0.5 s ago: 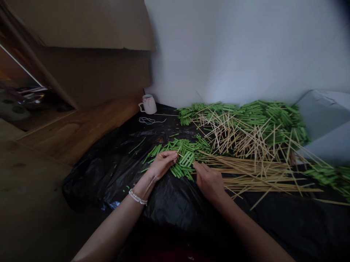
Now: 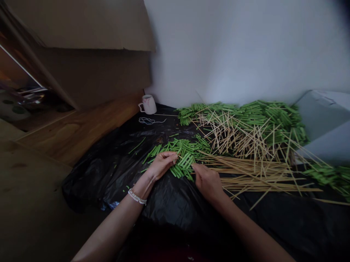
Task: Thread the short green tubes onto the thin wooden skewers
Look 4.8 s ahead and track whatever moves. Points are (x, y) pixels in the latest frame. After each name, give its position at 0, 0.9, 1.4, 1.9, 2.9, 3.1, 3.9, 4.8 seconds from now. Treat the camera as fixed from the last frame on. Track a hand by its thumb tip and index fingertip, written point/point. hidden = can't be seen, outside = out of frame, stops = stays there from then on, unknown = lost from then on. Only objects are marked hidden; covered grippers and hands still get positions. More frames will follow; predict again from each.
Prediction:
wooden skewer with green tubes: (190, 163) (197, 155) (195, 156) (190, 160) (190, 161) (190, 161) (189, 163) (196, 150)
short green tube: hidden hidden (181, 162) (174, 152) (176, 153) (177, 153) (178, 156) hidden
left hand: (178, 157)/(179, 155) (185, 163)/(186, 161) (184, 161)/(184, 160) (174, 151)/(175, 150) (177, 154)/(177, 151) (177, 153)/(177, 153) (180, 155)/(180, 157) (164, 145)/(161, 143)
right hand: (198, 170)/(191, 166) (204, 163)/(198, 157) (202, 164)/(197, 158) (198, 168)/(192, 162) (197, 168)/(191, 163) (197, 168)/(191, 163) (196, 169)/(189, 167) (215, 158)/(208, 151)

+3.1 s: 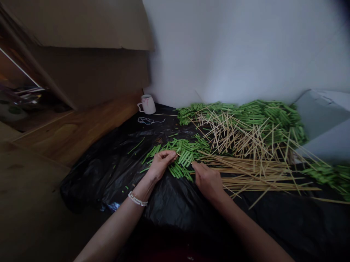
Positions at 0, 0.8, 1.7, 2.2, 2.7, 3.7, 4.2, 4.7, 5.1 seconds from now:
wooden skewer with green tubes: (190, 161) (189, 163) (196, 150) (223, 117) hidden hidden hidden hidden hidden
left hand: (177, 153)/(177, 153) (179, 156)/(180, 157) (163, 145)/(161, 143) (161, 142)/(166, 142) (176, 151)/(178, 151) (182, 169)/(185, 167) (186, 168)/(184, 169) (180, 158)/(178, 159) (180, 157)/(179, 155)
right hand: (197, 168)/(191, 163) (195, 169)/(189, 167) (215, 158)/(207, 151) (234, 143)/(229, 142) (234, 145)/(232, 143) (218, 155)/(217, 158) (228, 152)/(226, 152) (216, 158)/(217, 161) (218, 156)/(217, 159)

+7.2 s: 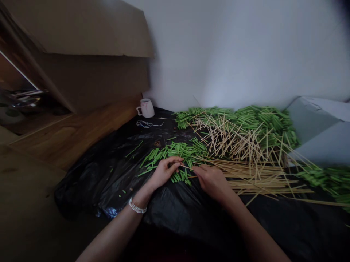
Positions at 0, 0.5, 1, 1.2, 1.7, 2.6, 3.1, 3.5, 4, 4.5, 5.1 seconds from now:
thin wooden skewer: (191, 169) (191, 167) (191, 167) (190, 167) (190, 167) (190, 168) (190, 168) (190, 169) (196, 163) (192, 166) (191, 167)
short green tube: (180, 162) (178, 159) (179, 157) (179, 158) (179, 158) (179, 161) (180, 162) (186, 168) (193, 161) (190, 165) (189, 165)
left hand: (181, 163)/(183, 159) (179, 161)/(179, 157) (178, 159)/(182, 159) (178, 160)/(183, 160) (179, 161)/(182, 160) (181, 163)/(181, 164) (181, 164)/(182, 165) (187, 168)/(187, 168) (186, 173)/(190, 173) (178, 160)/(180, 157) (178, 160)/(180, 157)

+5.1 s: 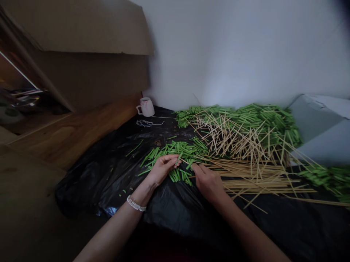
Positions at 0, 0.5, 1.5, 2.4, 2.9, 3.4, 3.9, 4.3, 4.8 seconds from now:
short green tube: (179, 158) (178, 159) (178, 159) (184, 165) hidden hidden hidden hidden hidden
short green tube: hidden hidden hidden hidden hidden hidden (179, 167) (176, 157) (177, 157)
left hand: (178, 159)/(180, 157) (178, 159)/(181, 158) (178, 161)/(179, 159) (185, 168)/(185, 167) (168, 151)/(168, 150) (173, 175)/(181, 173) (179, 168)/(181, 168) (176, 158)/(177, 154) (177, 159)/(179, 156)

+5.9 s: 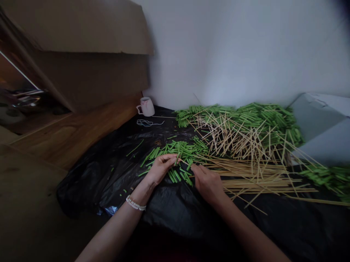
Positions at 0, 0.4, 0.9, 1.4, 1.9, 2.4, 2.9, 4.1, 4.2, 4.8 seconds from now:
thin wooden skewer: (191, 166) (190, 167) (190, 167) (190, 167) (196, 162) stops
short green tube: (177, 158) (178, 160) (178, 160) (185, 165) hidden hidden hidden hidden hidden hidden
left hand: (178, 159)/(178, 156) (179, 161)/(179, 159) (178, 160)/(178, 158) (186, 167)/(186, 166) (180, 161)/(181, 158) (177, 182)/(182, 182) (185, 153)/(186, 151) (184, 155)/(184, 152) stops
right hand: (197, 171)/(191, 167) (197, 173)/(191, 169) (196, 172)/(190, 168) (193, 171)/(187, 168) (199, 167)/(193, 163) (200, 166)/(195, 162) (203, 165)/(197, 160) (203, 169)/(196, 164) stops

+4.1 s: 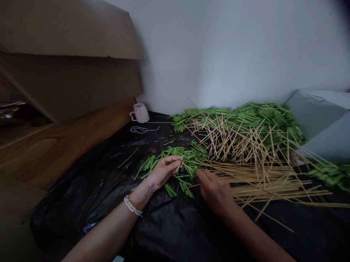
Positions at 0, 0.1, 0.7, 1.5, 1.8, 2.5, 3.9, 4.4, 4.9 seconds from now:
short green tube: (180, 162) (181, 162) (180, 160) (181, 161) (183, 162) (183, 165) (187, 169) hidden hidden
left hand: (181, 162)/(182, 159) (181, 162)/(181, 159) (180, 163)/(180, 158) (181, 164)/(181, 158) (183, 166)/(182, 161) (184, 168)/(182, 164) (188, 172)/(186, 169) (179, 159)/(179, 161) (180, 165)/(178, 163)

